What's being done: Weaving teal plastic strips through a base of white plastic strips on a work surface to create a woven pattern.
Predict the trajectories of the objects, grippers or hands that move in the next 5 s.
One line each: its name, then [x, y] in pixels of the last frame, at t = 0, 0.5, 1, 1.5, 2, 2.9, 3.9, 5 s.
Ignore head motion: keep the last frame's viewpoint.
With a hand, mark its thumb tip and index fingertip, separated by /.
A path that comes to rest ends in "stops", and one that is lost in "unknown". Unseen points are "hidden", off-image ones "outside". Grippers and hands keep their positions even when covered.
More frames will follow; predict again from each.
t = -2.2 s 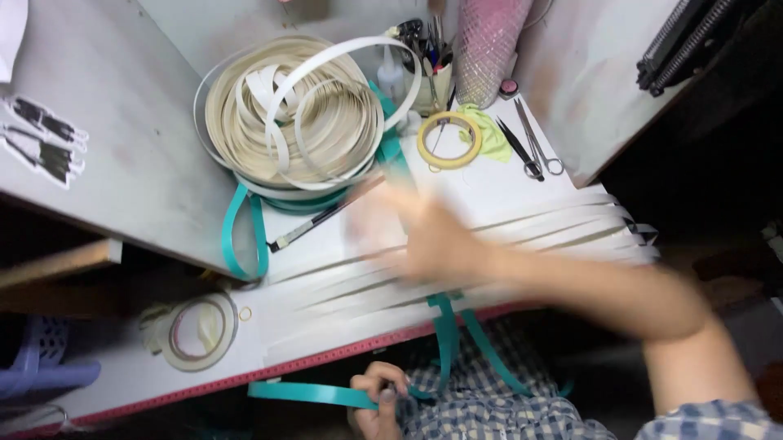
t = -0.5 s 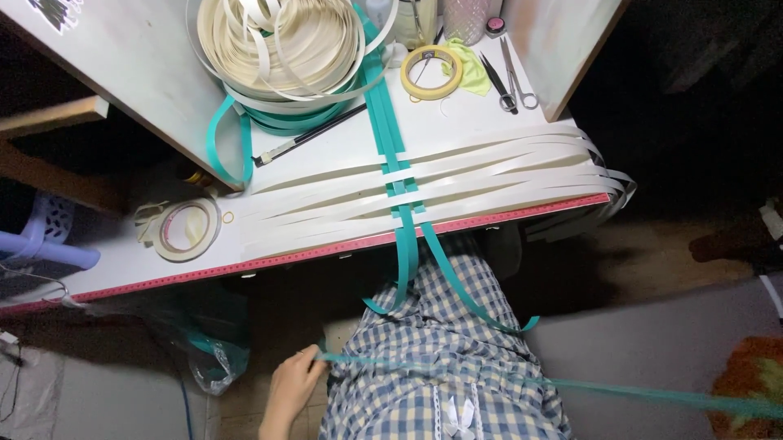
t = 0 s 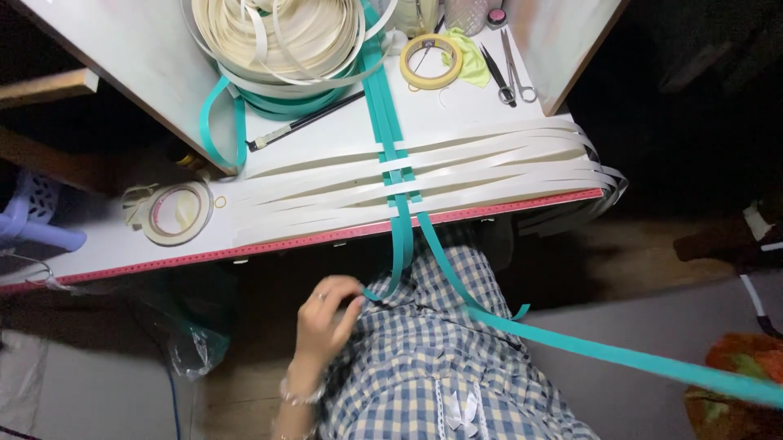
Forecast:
teal plastic strip: [624, 357] [597, 341] [552, 313] [500, 318] [527, 309] [532, 303] [434, 320] [465, 283]
teal plastic strip: [429, 235] [429, 235] [429, 235] [448, 225] [415, 233] [387, 231] [377, 242] [377, 242]
left hand: [360, 297]/[361, 293] [390, 276]/[390, 269] [376, 290]/[379, 284] [494, 335]/[504, 322] [475, 335]/[470, 328] [381, 343]/[371, 333] [354, 298]/[359, 286] [394, 235]/[396, 173]
right hand: [745, 418]/[728, 420] [770, 413]/[731, 415] [564, 339]/[540, 333] [504, 331]/[484, 338] [528, 325]/[508, 334] [533, 318]/[511, 322] [438, 331]/[428, 342] [464, 283]/[447, 291]

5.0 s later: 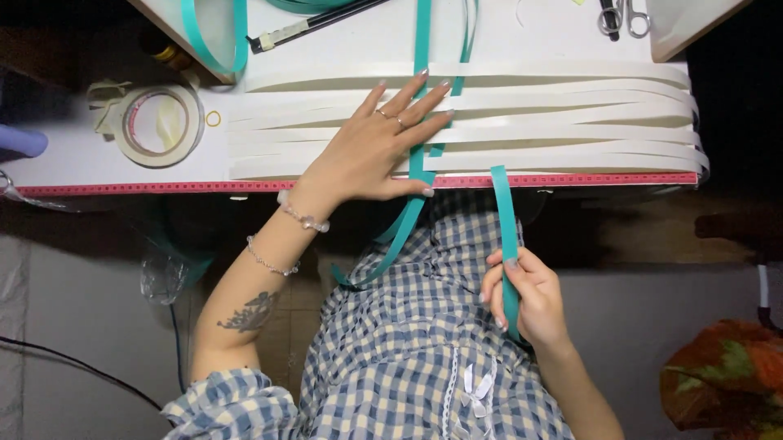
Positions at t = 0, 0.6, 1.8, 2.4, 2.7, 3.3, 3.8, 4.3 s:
teal plastic strip: [510, 259] [449, 207] [483, 189] [485, 179] [489, 195] stops
teal plastic strip: [416, 210] [423, 214] [477, 205] [483, 192] [478, 204] [456, 202] stops
left hand: [437, 192]/[454, 111] [441, 192]/[452, 112] [446, 161]/[460, 122] [460, 164]/[484, 72] [442, 176]/[463, 75] [428, 181]/[433, 100] [396, 186]/[396, 109] [429, 184]/[424, 104]
right hand: [509, 259]/[487, 264] [417, 218]/[433, 214] [461, 207]/[474, 185] [463, 206]/[474, 182] [465, 209]/[474, 184] [460, 204]/[469, 184] stops

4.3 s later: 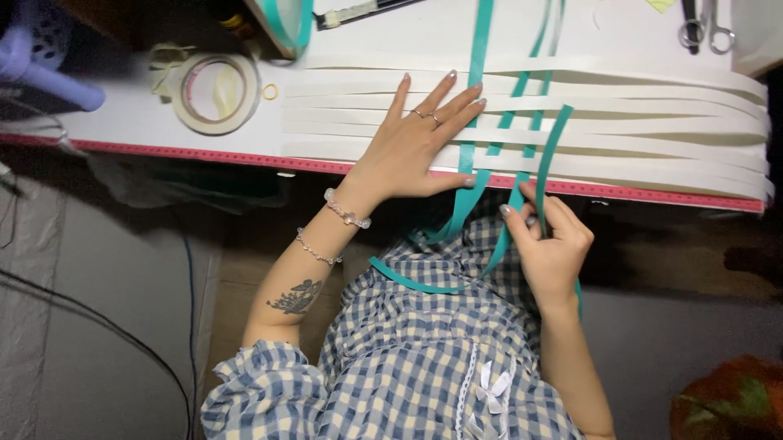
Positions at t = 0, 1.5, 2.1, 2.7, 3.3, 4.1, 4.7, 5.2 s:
teal plastic strip: [541, 202] [544, 215] [534, 219] [532, 218] [530, 217] [525, 222] [538, 209] [533, 198]
teal plastic strip: [466, 159] [465, 176] [473, 177] [487, 160] stops
left hand: [477, 184]/[484, 102] [481, 241]/[478, 237] [473, 243]/[474, 264] [497, 190]/[507, 145] [485, 182]/[486, 84] [488, 182]/[497, 80] [489, 183]/[503, 78] [487, 185]/[511, 87]
right hand: [510, 204]/[519, 185] [506, 211]/[524, 197] [492, 218]/[517, 208] [489, 216]/[515, 209] [488, 214]/[514, 211] [485, 214]/[510, 214] [502, 205]/[518, 176] [514, 192]/[516, 189]

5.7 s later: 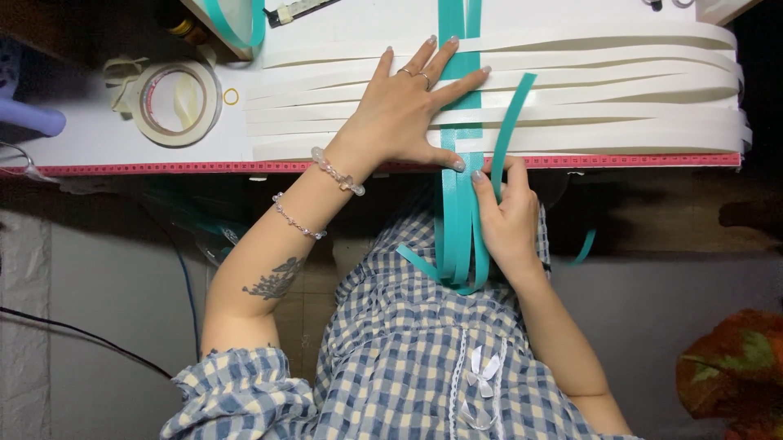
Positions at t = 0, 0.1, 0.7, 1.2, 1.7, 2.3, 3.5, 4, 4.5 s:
teal plastic strip: [497, 183] [497, 184] [501, 184] [537, 183] [521, 192] [542, 192] hidden hidden [758, 371]
teal plastic strip: [477, 177] [477, 178] [480, 174] [501, 166] [486, 171] [493, 173] hidden hidden [589, 381]
left hand: [463, 171]/[485, 70] [463, 170]/[487, 78] [468, 171]/[481, 81] [470, 169]/[481, 78] [469, 168]/[475, 71] [470, 168]/[475, 73] [468, 168]/[474, 70] [468, 169]/[478, 76] [469, 170]/[462, 60]
right hand: [479, 173]/[487, 174] [478, 173]/[486, 174] [483, 172]/[491, 172] [508, 169]/[511, 160] [487, 184]/[486, 172] [506, 174]/[509, 159] unknown

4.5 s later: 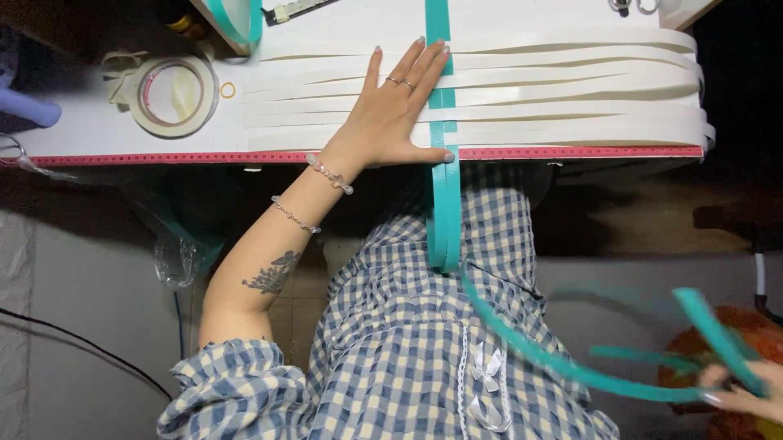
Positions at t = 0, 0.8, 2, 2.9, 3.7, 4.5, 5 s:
teal plastic strip: [732, 354] [762, 309] [480, 270] [545, 193] [480, 189] [472, 179] [517, 192]
teal plastic strip: [575, 370] [531, 286] [456, 261] stops
left hand: [456, 160]/[448, 56] [455, 158]/[453, 62] [455, 174]/[454, 63] [474, 126]/[438, 41] [477, 139]/[439, 54] [481, 140]/[458, 54] [482, 156]/[453, 54]
right hand: [713, 375]/[713, 379] [624, 317]/[628, 319] [472, 276]/[478, 267] [512, 188]/[512, 166] [451, 188]/[458, 189] [451, 182]/[457, 203] [518, 195]/[511, 197]

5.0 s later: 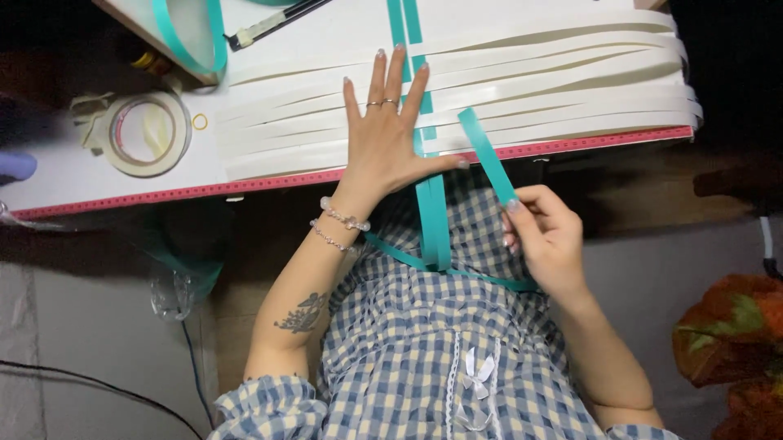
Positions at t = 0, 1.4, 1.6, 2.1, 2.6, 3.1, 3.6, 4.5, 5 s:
teal plastic strip: [507, 198] [490, 233] [489, 228] [477, 219] [470, 205] [463, 206] [460, 197] [490, 241] [465, 202]
left hand: [468, 163]/[426, 63] [467, 184]/[426, 64] [469, 189]/[426, 64] [459, 146]/[424, 64] [439, 119]/[425, 64] [427, 116]/[426, 66] [421, 114]/[425, 68] [428, 113]/[427, 65] [418, 108]/[425, 64]
right hand: [508, 202]/[500, 203] [490, 239]/[483, 245] [492, 233]/[485, 239] [479, 226]/[473, 218] [472, 211]/[465, 206] [464, 210]/[459, 198] [459, 198]/[454, 188] [492, 251]/[485, 234] [465, 202]/[456, 189]

